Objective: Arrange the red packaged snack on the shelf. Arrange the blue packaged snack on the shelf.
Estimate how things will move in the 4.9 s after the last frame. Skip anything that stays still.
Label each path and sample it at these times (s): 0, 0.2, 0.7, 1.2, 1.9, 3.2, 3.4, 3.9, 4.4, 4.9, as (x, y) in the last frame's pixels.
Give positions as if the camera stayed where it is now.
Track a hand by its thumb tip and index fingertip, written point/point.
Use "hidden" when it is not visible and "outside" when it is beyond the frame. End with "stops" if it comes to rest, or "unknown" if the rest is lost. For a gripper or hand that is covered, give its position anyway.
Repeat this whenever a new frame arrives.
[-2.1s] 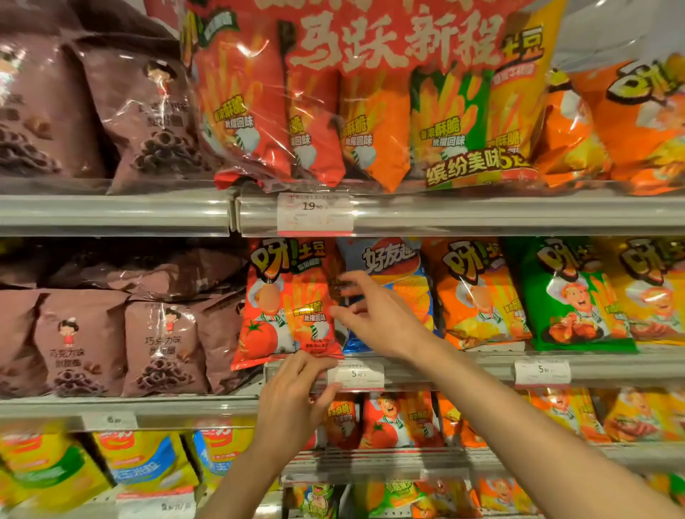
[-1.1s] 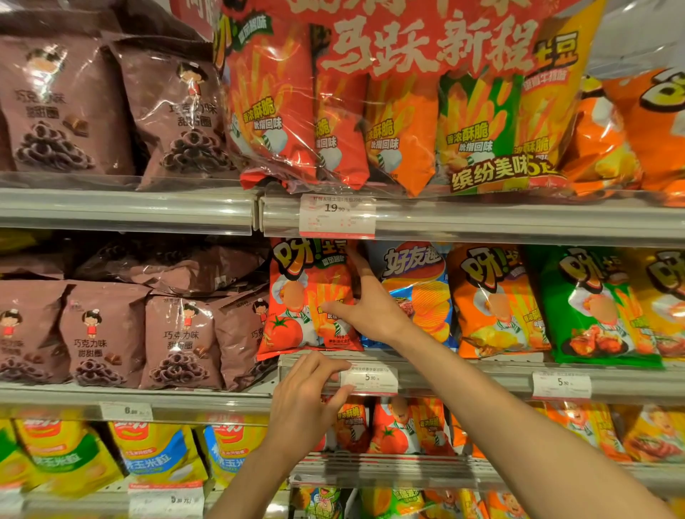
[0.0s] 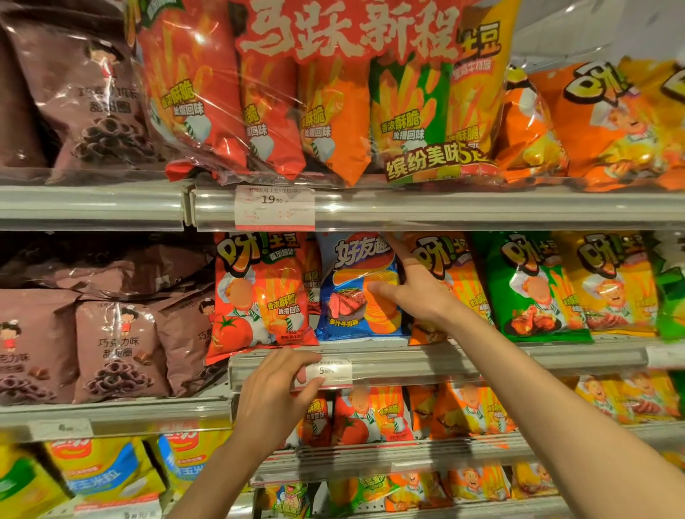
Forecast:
left hand: (322, 382)/(320, 360) (320, 383)/(319, 361) (320, 379)/(319, 359) (321, 379)/(317, 359) (314, 412)/(312, 381) (501, 379)/(488, 357) (491, 379)/(482, 356) stops
right hand: (371, 282)/(385, 234) (368, 286)/(383, 231) (361, 308)/(385, 246) (364, 308)/(386, 242) (375, 416)/(391, 371) (580, 375)/(572, 365) (536, 373)/(533, 356) (557, 325)/(554, 318) (466, 277)/(467, 259) (463, 275)/(473, 232)

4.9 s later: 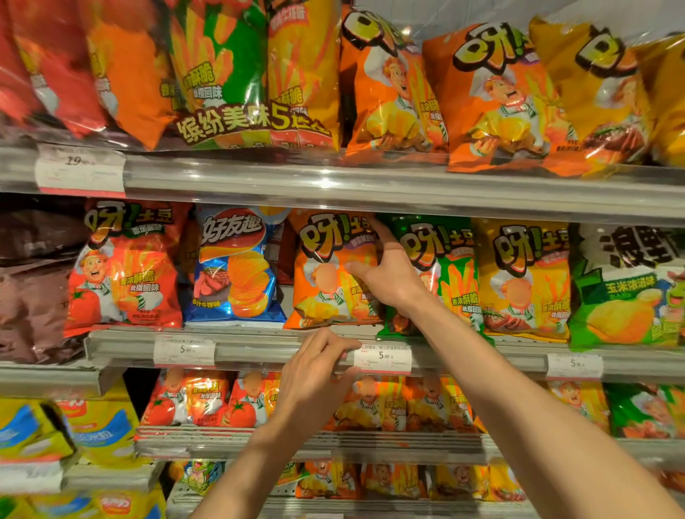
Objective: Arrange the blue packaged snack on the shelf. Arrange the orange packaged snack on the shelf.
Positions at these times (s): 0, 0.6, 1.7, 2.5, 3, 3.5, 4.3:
left hand: (360, 368)/(358, 344) (361, 365)/(358, 341) (373, 361)/(374, 341) (372, 361)/(373, 341) (369, 369)/(370, 346) (373, 396)/(368, 361) (560, 400)/(542, 367)
right hand: (346, 261)/(369, 216) (343, 258)/(362, 247) (444, 282)/(469, 236) (437, 280)/(467, 235) (447, 349)/(474, 308) (458, 405)/(474, 365) (669, 391)/(658, 366)

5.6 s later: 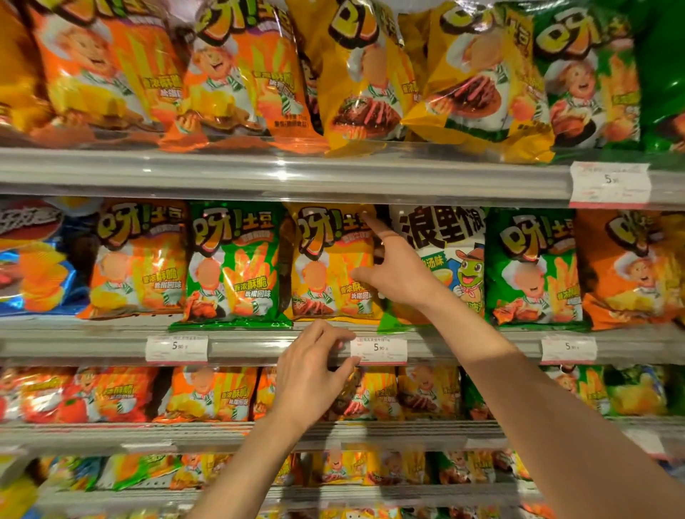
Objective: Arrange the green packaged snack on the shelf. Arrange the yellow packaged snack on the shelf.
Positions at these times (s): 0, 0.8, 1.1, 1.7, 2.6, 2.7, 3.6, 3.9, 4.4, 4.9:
white and green corn chip bag: (444, 257) (444, 257) (432, 268) (429, 266) (427, 260) stops
left hand: (357, 360)/(352, 339) (363, 357)/(359, 338) (376, 353)/(366, 339) (378, 356)/(368, 339) (365, 386)/(365, 353) (372, 397)/(370, 364) (545, 416)/(509, 379) (558, 370)/(545, 339) (551, 358)/(538, 337) (551, 360)/(540, 337)
right hand: (351, 271)/(364, 209) (421, 262)/(418, 231) (462, 260)/(487, 239) (451, 243)/(466, 240) (438, 382)/(467, 347) (438, 400)/(465, 363) (654, 404)/(657, 372) (656, 362)/(661, 344) (645, 327)/(643, 319) (556, 275)/(560, 217)

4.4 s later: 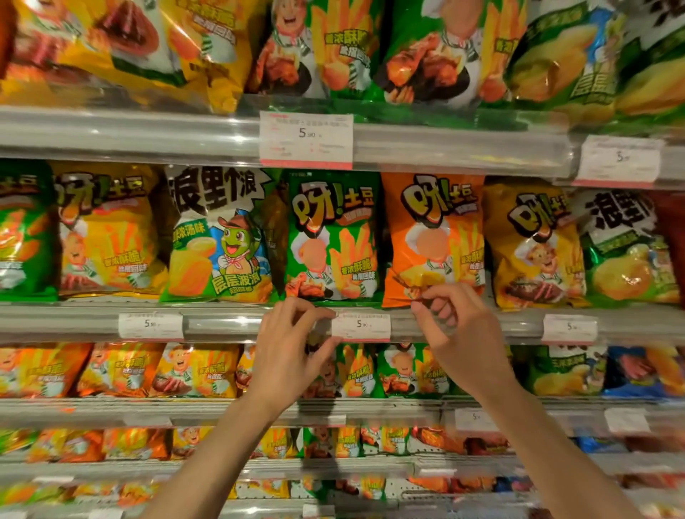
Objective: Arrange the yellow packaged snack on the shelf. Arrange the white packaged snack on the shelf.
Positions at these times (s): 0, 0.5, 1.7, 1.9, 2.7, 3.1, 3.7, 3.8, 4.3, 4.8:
left hand: (337, 337)/(328, 315) (335, 339)/(329, 315) (352, 333)/(342, 312) (354, 334)/(343, 313) (353, 338)/(344, 314) (346, 363)/(346, 326) (406, 431)/(386, 390) (436, 430)/(413, 392) (550, 375)/(533, 341) (541, 341)/(535, 319)
right hand: (415, 305)/(423, 297) (341, 249)/(361, 186) (466, 259)/(478, 236) (452, 264)/(487, 213) (443, 264)/(500, 221) (440, 376)/(477, 335) (525, 423)/(537, 388) (562, 425)/(564, 389) outside/(681, 351) (639, 340)/(629, 325)

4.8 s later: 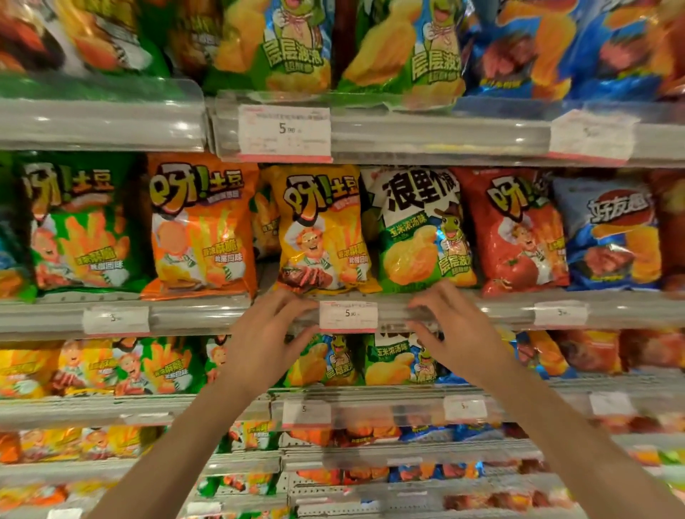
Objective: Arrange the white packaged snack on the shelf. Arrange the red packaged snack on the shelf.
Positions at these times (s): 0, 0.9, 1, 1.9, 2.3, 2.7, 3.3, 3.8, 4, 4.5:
white and green corn chip bag: (421, 228) (421, 228) (421, 228) (418, 231) (398, 233) (392, 233) (399, 232) stops
left hand: (315, 330)/(311, 307) (318, 326)/(313, 306) (319, 325)/(313, 306) (334, 321)/(326, 293) (333, 323)/(327, 294) (333, 322)/(326, 293) (329, 325)/(324, 291) (335, 405)/(324, 365) (379, 417)/(363, 378) (535, 377)/(516, 343)
right hand: (410, 326)/(413, 310) (320, 235)/(351, 173) (316, 240)/(350, 178) (418, 259)/(440, 202) (403, 254)/(431, 197) (392, 238)/(427, 195) (401, 269)/(445, 232) (433, 423)/(451, 383) (486, 426)/(495, 392) (629, 372)/(618, 348)

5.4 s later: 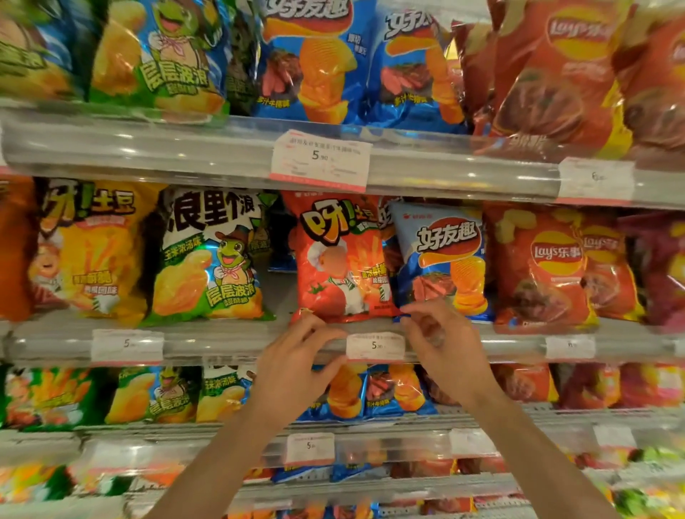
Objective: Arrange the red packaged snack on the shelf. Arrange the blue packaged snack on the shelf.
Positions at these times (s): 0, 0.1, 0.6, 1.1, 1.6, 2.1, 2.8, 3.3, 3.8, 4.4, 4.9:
blue chip bag: (443, 260) (443, 260) (443, 260) (443, 260) (443, 260) (436, 261) (425, 259) stops
left hand: (345, 358)/(342, 336) (346, 357)/(342, 335) (347, 360)/(342, 336) (348, 355)/(342, 335) (353, 359)/(347, 336) (360, 361)/(359, 333) (361, 360)/(359, 332) (355, 374)/(350, 343) (306, 399)/(286, 361) (313, 258)/(284, 226) (322, 235)/(291, 207)
right hand: (405, 321)/(402, 310) (396, 292)/(401, 271) (352, 268)/(368, 210) (340, 265)/(368, 211) (430, 260)/(443, 227) (443, 298)/(468, 241) (422, 293)/(460, 235) (433, 356)/(468, 313) (442, 412)/(465, 369) (376, 271)/(383, 255) (356, 237)/(360, 229)

